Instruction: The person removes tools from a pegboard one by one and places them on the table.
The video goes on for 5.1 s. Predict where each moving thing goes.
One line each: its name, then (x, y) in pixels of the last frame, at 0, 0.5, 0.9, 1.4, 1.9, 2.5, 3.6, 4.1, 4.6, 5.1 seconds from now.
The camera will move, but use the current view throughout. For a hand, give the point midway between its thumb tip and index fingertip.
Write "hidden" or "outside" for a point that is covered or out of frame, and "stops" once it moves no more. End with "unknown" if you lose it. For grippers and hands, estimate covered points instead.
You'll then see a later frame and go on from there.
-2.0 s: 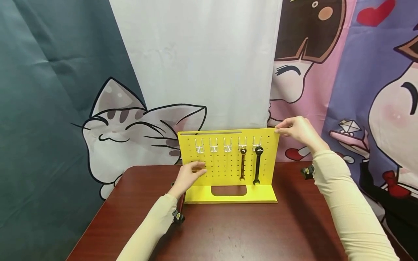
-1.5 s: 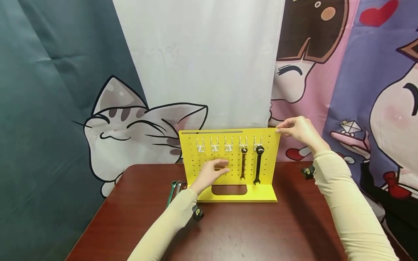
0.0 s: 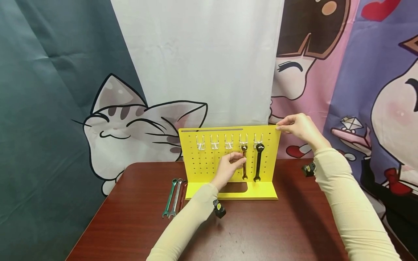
gold combination wrench: (245, 162) (245, 163) (246, 165) (246, 166) (237, 168) (216, 168) (169, 165) (161, 173) (159, 185) (162, 192)
left hand: (246, 158) (246, 159) (248, 161) (248, 163) (239, 163) (218, 164) (170, 159) (161, 166) (159, 177) (161, 185)

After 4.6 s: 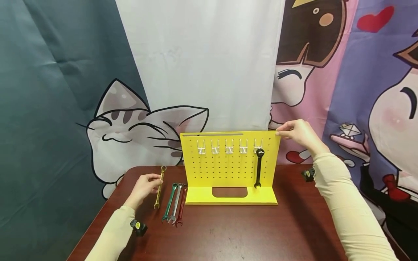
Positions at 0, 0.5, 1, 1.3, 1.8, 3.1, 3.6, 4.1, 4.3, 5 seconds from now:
gold combination wrench: (160, 188) (162, 195) (163, 199) (165, 200) stops
left hand: (160, 180) (162, 189) (163, 193) (164, 193) (165, 194) (165, 196) (166, 196) (170, 186) (174, 183) (185, 177)

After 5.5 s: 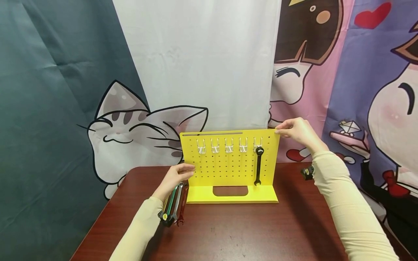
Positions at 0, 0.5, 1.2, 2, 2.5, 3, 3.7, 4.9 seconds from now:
left hand: (193, 172) (206, 168) (228, 171) (240, 162) (245, 161) (253, 161) (261, 160) (264, 161)

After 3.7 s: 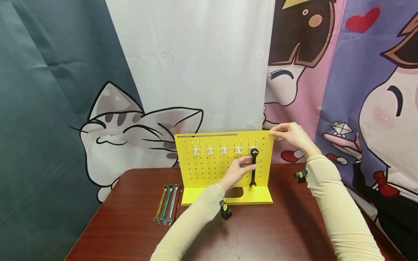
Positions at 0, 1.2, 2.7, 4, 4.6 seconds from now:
black combination wrench: (253, 167) (254, 168) (255, 168) (226, 164) (194, 157)
left hand: (255, 161) (259, 162) (260, 162) (229, 156) (195, 149)

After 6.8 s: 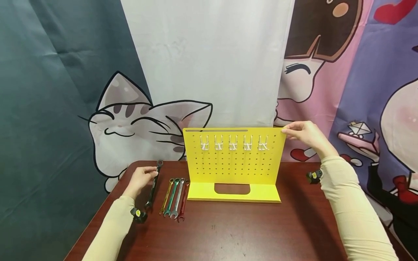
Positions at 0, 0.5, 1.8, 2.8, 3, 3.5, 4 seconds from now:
black combination wrench: (154, 185) (158, 191) (162, 196) stops
left hand: (155, 171) (159, 178) (164, 185) stops

